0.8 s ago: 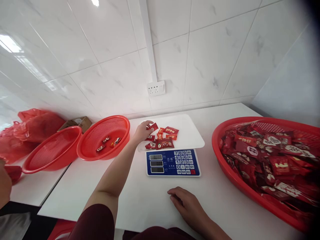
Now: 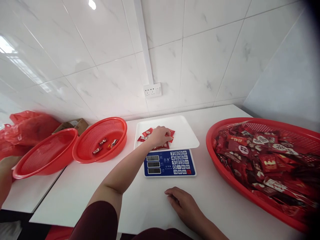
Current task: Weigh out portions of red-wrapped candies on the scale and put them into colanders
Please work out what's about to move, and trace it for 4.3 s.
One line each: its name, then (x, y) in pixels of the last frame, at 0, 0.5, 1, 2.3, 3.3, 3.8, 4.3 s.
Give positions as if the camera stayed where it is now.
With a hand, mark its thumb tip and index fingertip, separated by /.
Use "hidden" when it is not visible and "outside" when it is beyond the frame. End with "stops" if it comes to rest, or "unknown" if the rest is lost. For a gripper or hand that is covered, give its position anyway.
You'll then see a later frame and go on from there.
small orange-red candy: (169, 138) (161, 125) (157, 126) (162, 191) (168, 194) (166, 193) (164, 196)
left hand: (172, 137)/(169, 138) (161, 121)/(159, 122) (158, 123)/(156, 124) (166, 199)/(163, 186) (130, 163)/(134, 165) (100, 150)/(101, 150) (49, 161)/(56, 158)
right hand: (170, 196)/(164, 196) (170, 196)/(164, 195) (170, 197)/(165, 195) (163, 189)/(170, 200) (164, 190)/(164, 206) (162, 191)/(163, 206) (159, 196)/(162, 208)

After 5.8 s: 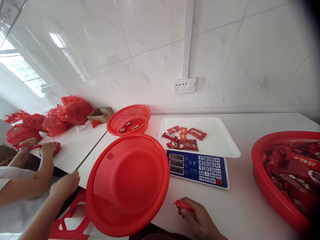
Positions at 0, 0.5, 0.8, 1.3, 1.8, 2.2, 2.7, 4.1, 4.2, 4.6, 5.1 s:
red plastic colander: (129, 121) (126, 121) (102, 129) (83, 134) stops
red plastic colander: (128, 183) (128, 183) (128, 183) (123, 183) (126, 138) stops
small red candy with round logo: (174, 129) (174, 129) (174, 129) (174, 129) (174, 129) (174, 129) (174, 128) (130, 135) stops
small orange-red candy: (182, 204) (188, 193) (183, 196) (183, 197) stops
long dark red candy packet: (189, 145) (189, 145) (189, 145) (189, 145) (189, 145) (189, 145) (189, 145) (183, 138) (182, 138) (182, 142) (159, 124)
right hand: (179, 205)/(175, 211) (185, 192)/(181, 197) (180, 197)/(177, 203) (180, 197)/(178, 204) (179, 197)/(181, 207) (179, 198)/(179, 206) (179, 197)/(178, 204) (178, 198)/(179, 208) stops

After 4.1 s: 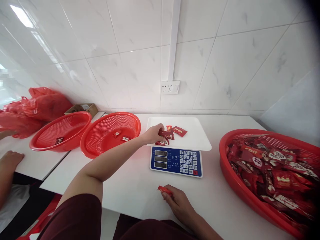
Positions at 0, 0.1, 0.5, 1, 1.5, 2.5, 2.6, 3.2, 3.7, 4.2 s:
long dark red candy packet: (167, 135) (167, 135) (167, 139) (147, 121) (154, 137) (110, 144) stops
small orange candy: (167, 134) (167, 134) (167, 134) (167, 134) (167, 134) (167, 134) (167, 134) (165, 127) (140, 132) (111, 137)
small orange candy: (169, 127) (169, 127) (169, 127) (169, 127) (169, 127) (169, 127) (169, 127) (166, 125) (139, 126) hidden
left hand: (164, 141)/(163, 133) (163, 142)/(162, 133) (162, 145)/(164, 137) (143, 127)/(144, 121) (151, 141)/(156, 133) (126, 127)/(126, 119) (138, 126)/(138, 118) (165, 129)/(168, 129) (142, 128)/(144, 123) (176, 134)/(181, 133)

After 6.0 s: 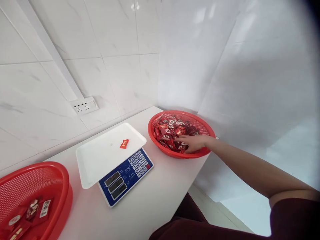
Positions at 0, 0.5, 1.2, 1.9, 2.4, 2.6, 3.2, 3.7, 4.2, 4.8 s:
handful of red candy packets: hidden (188, 125) (183, 120) (140, 207) (135, 209) (135, 207) (136, 206) (142, 209) (138, 208) (132, 202)
red and white candy packet: hidden hidden hidden hidden (141, 171) (128, 150) stops
square red candy packet: hidden hidden hidden hidden (129, 209) (129, 208) (129, 208) (132, 199) (112, 158) (109, 163)
long red candy packet: hidden hidden hidden hidden (148, 203) (148, 204) (148, 204) (148, 208) (143, 205) (142, 195)
right hand: (185, 153)/(174, 140) (185, 129)/(181, 120) (170, 128)/(167, 123) (138, 219)/(126, 196) (127, 180)/(124, 175) (115, 159)/(115, 152) (124, 179)/(117, 165) (139, 193)/(136, 197) (125, 156)/(120, 152) (135, 204)/(126, 200)

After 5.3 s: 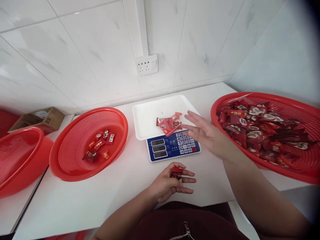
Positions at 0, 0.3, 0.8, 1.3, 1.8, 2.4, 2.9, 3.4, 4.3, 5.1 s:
long red candy packet: (172, 129) (166, 109) stops
dark red candy packet: (177, 173) (180, 169) (177, 115) (177, 110) stops
left hand: (183, 189)/(184, 168) (183, 189)/(185, 165) (188, 190)/(190, 167) (194, 197)/(197, 180) (165, 144)/(168, 138) (166, 122)/(170, 115) (145, 121)/(145, 113) (154, 165)/(158, 161) (197, 165)/(203, 164) (198, 178)/(204, 178)
right hand: (189, 132)/(186, 113) (182, 178)/(173, 177) (187, 127)/(188, 109) (170, 141)/(167, 134) (178, 123)/(176, 124) (200, 149)/(192, 143) (191, 174)/(185, 174) (188, 172)/(183, 172) (284, 135)/(268, 129) (263, 108)/(246, 105)

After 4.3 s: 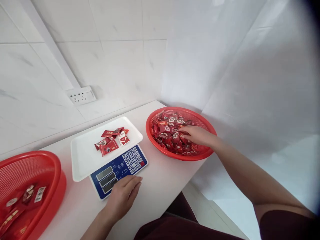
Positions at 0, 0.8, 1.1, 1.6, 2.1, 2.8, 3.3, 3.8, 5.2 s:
red plastic colander: (25, 197) (25, 197) (25, 197) (25, 197) (25, 197) (25, 197) (25, 197) (25, 197) outside
red packet with gold print: hidden (163, 121) (124, 134) (120, 149) stops
left hand: (137, 184)/(143, 180) (143, 196)/(149, 193) (137, 198)/(142, 193) (120, 209)/(126, 203) (78, 199)/(80, 187) (11, 223)/(9, 213) unknown
right hand: (183, 135)/(178, 132) (167, 122)/(160, 121) (126, 125)/(120, 123) (114, 139)/(107, 133) (144, 212)/(134, 206) (138, 213)/(136, 216) (136, 202)/(132, 204) stops

